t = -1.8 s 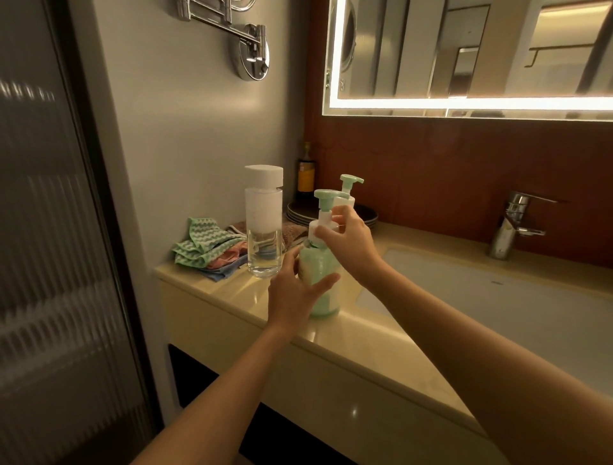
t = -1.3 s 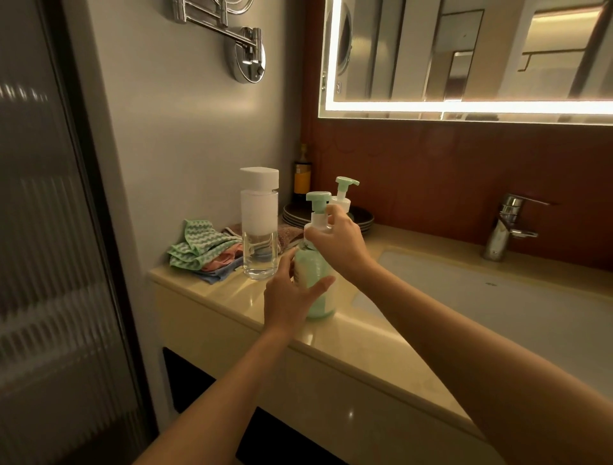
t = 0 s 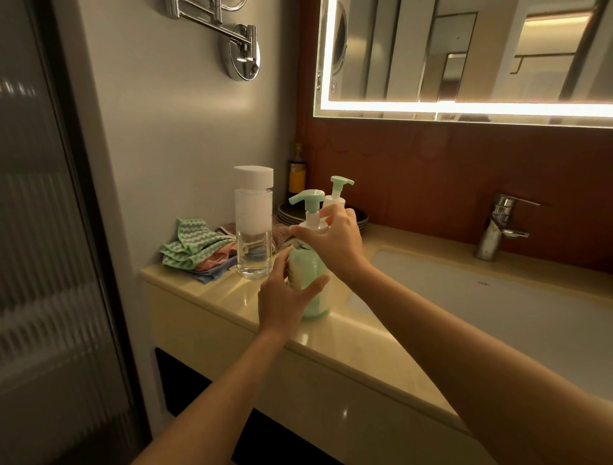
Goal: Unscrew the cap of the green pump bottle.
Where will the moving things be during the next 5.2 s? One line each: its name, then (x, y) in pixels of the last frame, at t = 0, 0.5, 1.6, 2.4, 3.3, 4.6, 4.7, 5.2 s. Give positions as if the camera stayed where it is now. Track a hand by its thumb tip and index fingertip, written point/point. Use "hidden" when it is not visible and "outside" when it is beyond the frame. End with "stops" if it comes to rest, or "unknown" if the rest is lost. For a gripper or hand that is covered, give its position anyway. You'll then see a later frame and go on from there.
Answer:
right hand: (291, 222)/(316, 210) (292, 223)/(318, 207) (297, 226)/(317, 210) (292, 230)/(314, 203) (303, 227)/(316, 205) (307, 225)/(318, 202) (311, 225)/(317, 201) (297, 233)/(308, 203)

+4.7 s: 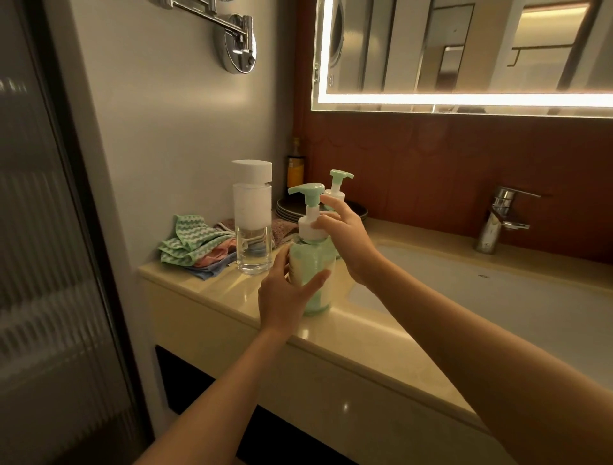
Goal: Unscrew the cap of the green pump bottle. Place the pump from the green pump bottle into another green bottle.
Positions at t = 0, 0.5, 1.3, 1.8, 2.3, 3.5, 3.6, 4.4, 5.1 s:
green soap bottle: (312, 273) (310, 274) (283, 260) (281, 257) (280, 251) (280, 250) (280, 252) (281, 260) (281, 260)
green and white pump: (312, 218) (313, 218) (361, 152) (325, 254) (311, 271) stops
green soap bottle: hidden hidden (329, 228) (329, 228) (329, 228) (334, 243) (342, 251) (372, 304) (373, 300)
green and white pump: (335, 192) (335, 192) (335, 192) (335, 192) (335, 192) (340, 199) (351, 203) (389, 240) (388, 237)
left hand: (330, 270)/(294, 240) (330, 270)/(292, 240) (305, 259)/(254, 238) (302, 258)/(249, 242) (293, 262)/(252, 243) (287, 267)/(253, 242) (288, 267)/(259, 243) (341, 273)/(319, 245) (392, 288)/(353, 248)
right hand: (311, 219)/(317, 195) (297, 227)/(307, 196) (347, 152)/(367, 143) (309, 253)/(328, 257) (323, 234)/(336, 238) (321, 228)/(347, 196) (328, 233)/(354, 199) (362, 238)/(398, 208) (354, 230)/(376, 225)

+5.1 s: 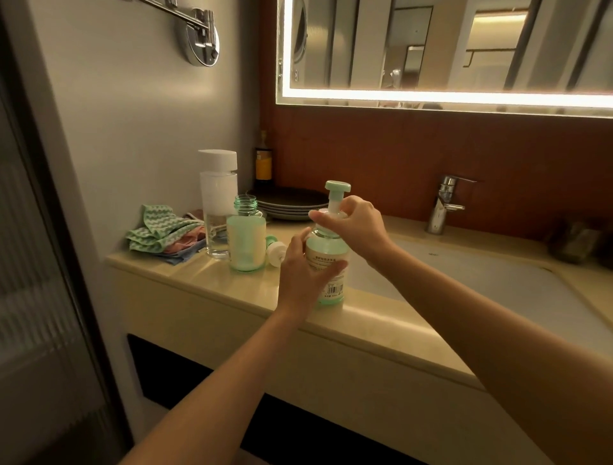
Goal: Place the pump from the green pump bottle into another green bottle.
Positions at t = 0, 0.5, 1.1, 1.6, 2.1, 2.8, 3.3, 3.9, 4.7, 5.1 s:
right hand: (310, 209)/(331, 206) (310, 214)/(333, 201) (317, 212)/(331, 195) (322, 210)/(328, 197) (324, 214)/(328, 201) (314, 207)/(334, 198) (312, 207)/(338, 198) (314, 212)/(337, 204) (318, 209)/(335, 194) (323, 213)/(334, 195)

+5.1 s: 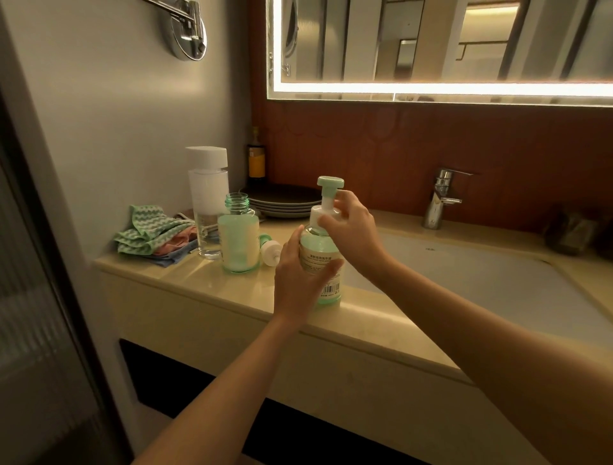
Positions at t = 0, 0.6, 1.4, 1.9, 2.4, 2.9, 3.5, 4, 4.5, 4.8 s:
green soap bottle: (322, 267) (321, 267) (321, 267) (321, 267) (321, 267) (321, 267) (321, 266) (316, 254) (295, 229) (287, 219)
green and white pump: (326, 209) (325, 209) (325, 209) (326, 209) (326, 209) (327, 209) (326, 209) (361, 152) (357, 191) (324, 212)
left hand: (341, 258)/(306, 224) (340, 260)/(305, 225) (340, 260)/(305, 225) (340, 260)/(305, 225) (341, 260)/(304, 224) (340, 259)/(304, 224) (339, 259)/(303, 225) (334, 248)/(302, 217) (311, 224)/(280, 203) (300, 214)/(269, 195)
right hand: (318, 210)/(329, 191) (306, 206)/(331, 187) (317, 207)/(328, 188) (314, 208)/(325, 193) (314, 211)/(328, 190) (313, 211)/(337, 188) (310, 212)/(335, 186) (344, 158)/(352, 155) (344, 189)/(355, 196) (309, 211)/(322, 219)

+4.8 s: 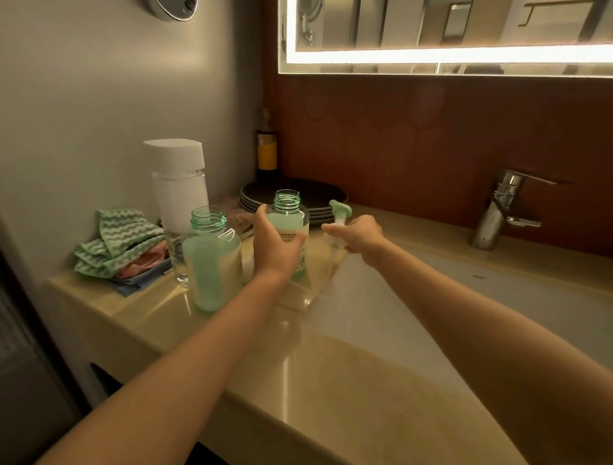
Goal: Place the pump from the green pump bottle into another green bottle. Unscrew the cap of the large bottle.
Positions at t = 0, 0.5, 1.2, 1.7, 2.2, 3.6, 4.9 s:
green soap bottle: (288, 236) (284, 231) (249, 237) stops
green and white pump: (338, 228) (317, 244) (309, 247) (309, 247) (309, 247) hidden hidden
large clear bottle with white label: (182, 223) (182, 223) (182, 223) (185, 221) (149, 213) (295, 302) (292, 306)
white bottle cap: (175, 156) (175, 156) (175, 156) (170, 152) (122, 127) (286, 203) (286, 198)
left hand: (305, 231)/(266, 203) (300, 225)/(254, 188) (209, 194)/(201, 166) (192, 200)/(152, 173) (159, 192)/(123, 164) (310, 287)/(271, 233) (315, 293)/(277, 236)
right hand: (319, 225)/(336, 233) (310, 228)/(327, 239) (261, 139)/(264, 149) (145, 136)/(194, 127) (91, 104)/(140, 123) (237, 176)/(287, 147) (225, 201)/(255, 150)

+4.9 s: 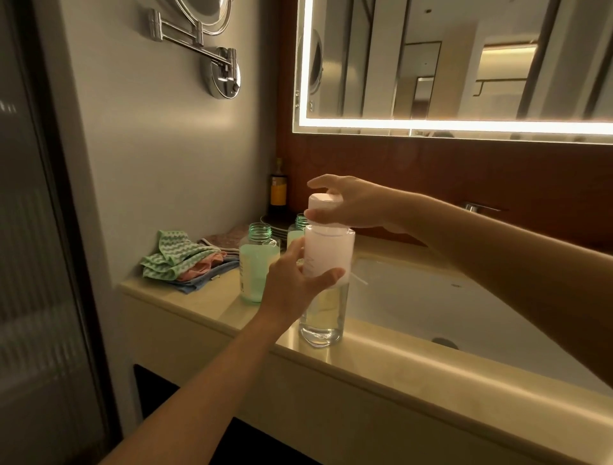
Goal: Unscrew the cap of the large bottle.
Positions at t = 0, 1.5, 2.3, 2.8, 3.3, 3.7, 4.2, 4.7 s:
right hand: (297, 208)/(305, 182) (303, 200)/(306, 178) (297, 203)/(318, 196) (297, 212)/(313, 196) (295, 203)/(315, 196) (296, 201)/(318, 184) (297, 207)/(319, 184) (293, 203)/(315, 173)

